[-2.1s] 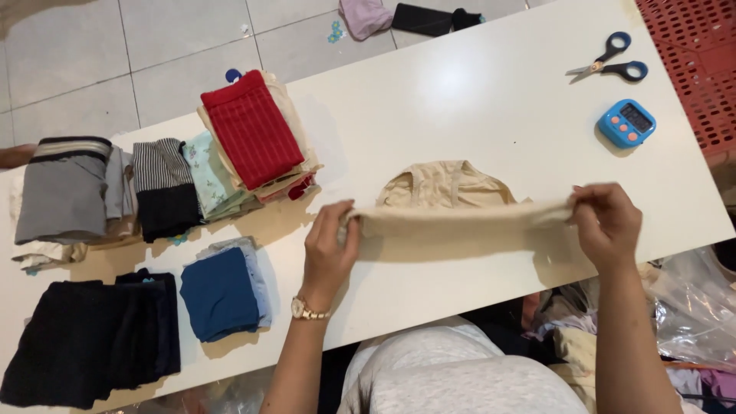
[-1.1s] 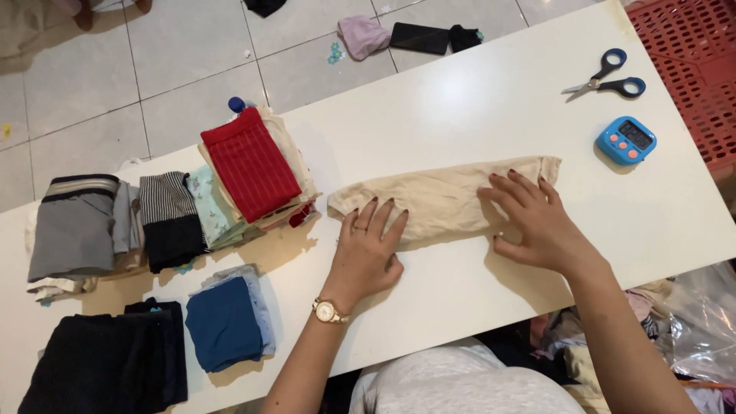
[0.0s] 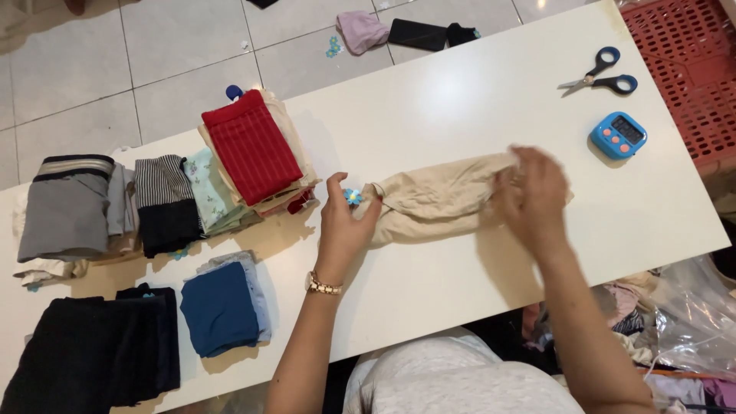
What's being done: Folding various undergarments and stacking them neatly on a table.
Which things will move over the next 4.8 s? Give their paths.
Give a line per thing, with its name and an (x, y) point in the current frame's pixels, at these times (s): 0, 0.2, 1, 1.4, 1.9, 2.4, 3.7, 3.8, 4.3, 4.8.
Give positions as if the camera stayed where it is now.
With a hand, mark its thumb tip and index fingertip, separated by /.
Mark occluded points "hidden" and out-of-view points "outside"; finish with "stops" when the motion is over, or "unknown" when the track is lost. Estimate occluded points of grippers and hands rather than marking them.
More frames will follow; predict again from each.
beige underwear: (454, 200) (459, 198) (469, 197) (469, 196) (485, 191) (489, 193) (495, 193) (491, 194) (472, 197) (481, 210)
left hand: (377, 201)/(348, 178) (372, 208)/(350, 178) (376, 206)/(372, 184) (369, 213)/(368, 183) (354, 215)/(359, 180) (405, 218)/(414, 194) (447, 209)/(456, 199) (448, 212)/(454, 202) (451, 233)/(454, 217) (445, 233)/(452, 205)
right hand: (501, 179)/(509, 151) (430, 221)/(431, 184) (397, 244)/(396, 187) (397, 235)/(392, 180) (459, 201)/(483, 162) (480, 201)/(521, 160) (484, 223)/(495, 198) (460, 243)/(471, 202) (464, 223)/(469, 186) (495, 244)/(487, 210)

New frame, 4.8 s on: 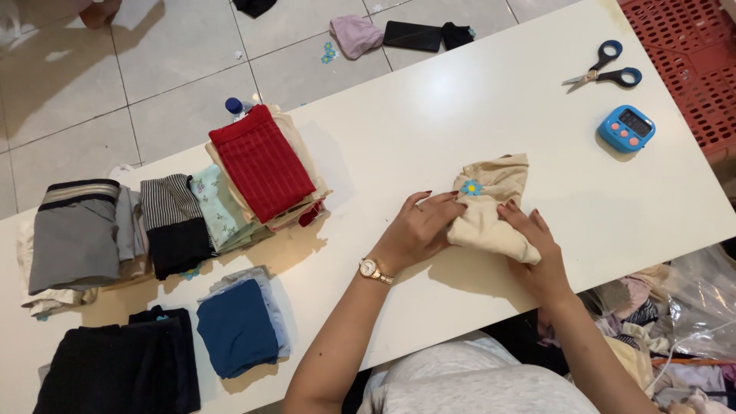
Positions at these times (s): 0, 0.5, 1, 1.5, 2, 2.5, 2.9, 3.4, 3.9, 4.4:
beige underwear: (492, 210) (491, 214) (483, 215) (477, 214) (482, 206) (482, 206) (482, 206) (482, 206) (469, 218) (412, 196)
left hand: (458, 237)/(464, 208) (447, 225)/(457, 200) (452, 209)/(441, 183) (449, 204)/(435, 180) (467, 248)/(471, 210) (470, 299)/(471, 285) (473, 297)/(469, 263) (468, 232)/(470, 189) (349, 185)/(328, 163) (242, 243)/(217, 230)
right hand: (509, 245)/(499, 211) (515, 237)/(514, 218) (523, 201)/(517, 216) (498, 205)/(519, 177) (483, 201)/(477, 177) (436, 236)/(431, 197) (448, 238)/(436, 200) (469, 223)/(457, 193) (460, 216)/(481, 202) (398, 172)/(397, 175)

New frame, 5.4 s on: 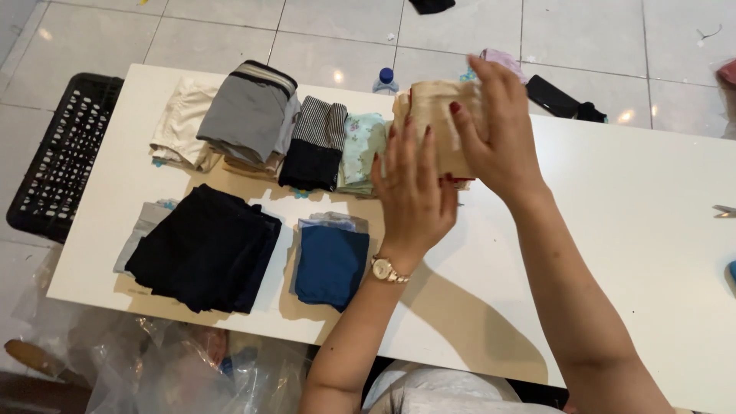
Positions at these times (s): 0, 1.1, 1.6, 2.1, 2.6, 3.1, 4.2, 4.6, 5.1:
beige underwear: (443, 124) (425, 125) stops
grey speckled underwear: hidden hidden hidden hidden outside outside outside (658, 274) (611, 260)
left hand: (453, 176)/(430, 134) (451, 179)/(438, 153) (473, 209)/(483, 180) (604, 279)/(639, 255) (627, 301)/(642, 264) (634, 305)/(641, 270) (638, 296)/(658, 269) (592, 235)/(631, 246) (569, 218)/(575, 208)
right hand: (457, 106)/(468, 61) (447, 121)/(434, 98) (560, 229)/(552, 209) (655, 338)/(664, 319) outside outside outside (726, 281)/outside (703, 278)/(719, 269)

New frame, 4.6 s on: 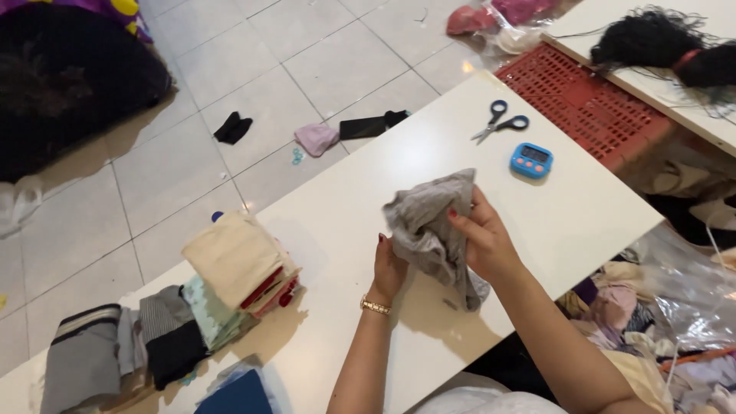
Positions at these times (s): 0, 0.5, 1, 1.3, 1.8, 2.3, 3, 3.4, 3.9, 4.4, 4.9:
grey speckled underwear: (435, 230) (428, 232) (434, 219) (425, 227) (425, 224) (407, 216) (400, 213) (385, 191) (392, 234) (412, 288) (412, 280)
left hand: (389, 234)/(421, 218) (382, 227)/(383, 216) (434, 256)/(414, 238) (365, 219)/(359, 209) (426, 293)/(419, 271) (355, 271)/(360, 251) (313, 210)/(318, 202) (313, 252)/(308, 232) (344, 308)/(351, 297) (342, 334)/(352, 336) (326, 284)/(331, 285)
right hand: (453, 212)/(449, 183) (483, 197)/(486, 184) (465, 206)/(474, 190) (478, 208)/(486, 195) (488, 228)/(499, 198) (476, 213)/(472, 207) (482, 147)/(479, 140) (501, 181)/(482, 170) (490, 255)/(479, 249) (517, 264)/(511, 268) (475, 215)/(472, 220)

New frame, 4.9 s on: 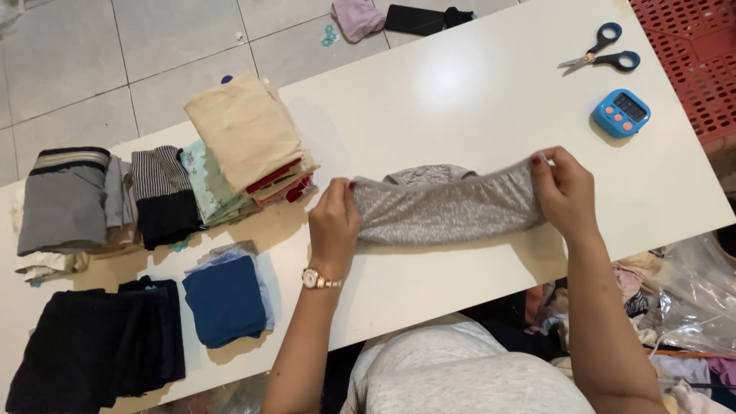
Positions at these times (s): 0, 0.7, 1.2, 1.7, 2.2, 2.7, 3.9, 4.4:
grey speckled underwear: (443, 209) (437, 199) (436, 205) (432, 152) (431, 149) (430, 150) (437, 148) (441, 145)
left hand: (347, 188)/(352, 190) (376, 171)/(374, 154) (399, 187)/(400, 176) (406, 196)/(397, 173) (383, 173)/(384, 160) (408, 189)/(406, 176) (327, 184)/(316, 151) (337, 185)/(324, 149)
right hand: (537, 156)/(531, 161) (492, 166)/(489, 129) (480, 188)/(474, 177) (498, 192)/(492, 164) (473, 170)/(477, 158) (486, 149)/(489, 144) (335, 179)/(350, 135) (373, 159)/(362, 125)

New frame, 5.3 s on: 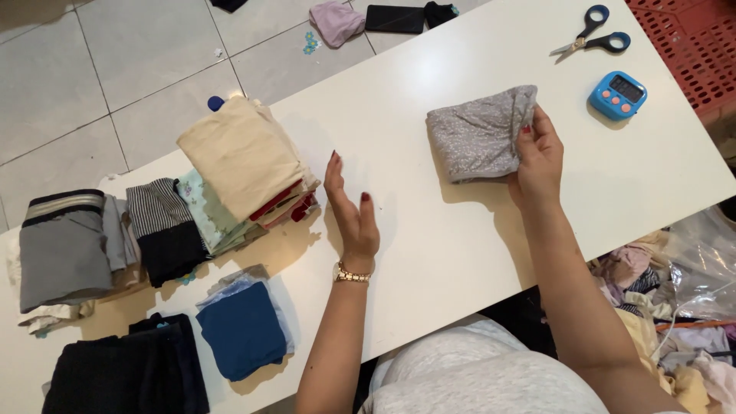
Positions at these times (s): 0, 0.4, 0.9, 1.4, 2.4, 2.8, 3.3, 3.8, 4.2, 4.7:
grey speckled underwear: (480, 135) (485, 141) (484, 137) (445, 178) (466, 192) (465, 185) (476, 181) (462, 178) (455, 179) (435, 222)
left hand: (366, 195)/(342, 160) (422, 195)/(432, 173) (454, 172)/(457, 171) (451, 221)/(454, 210) (419, 215)/(434, 207) (421, 185)/(418, 167) (464, 191)/(468, 153) (468, 195)/(451, 155) (459, 199)/(442, 157) (374, 270)/(346, 233)
right hand: (520, 127)/(530, 100) (539, 146)/(572, 100) (473, 173)/(492, 140) (495, 220)/(467, 180) (495, 219)/(503, 197) (495, 180)/(510, 157) (486, 184)/(494, 141) (462, 192)/(468, 154) (472, 177)/(465, 150) (444, 212)/(449, 204)

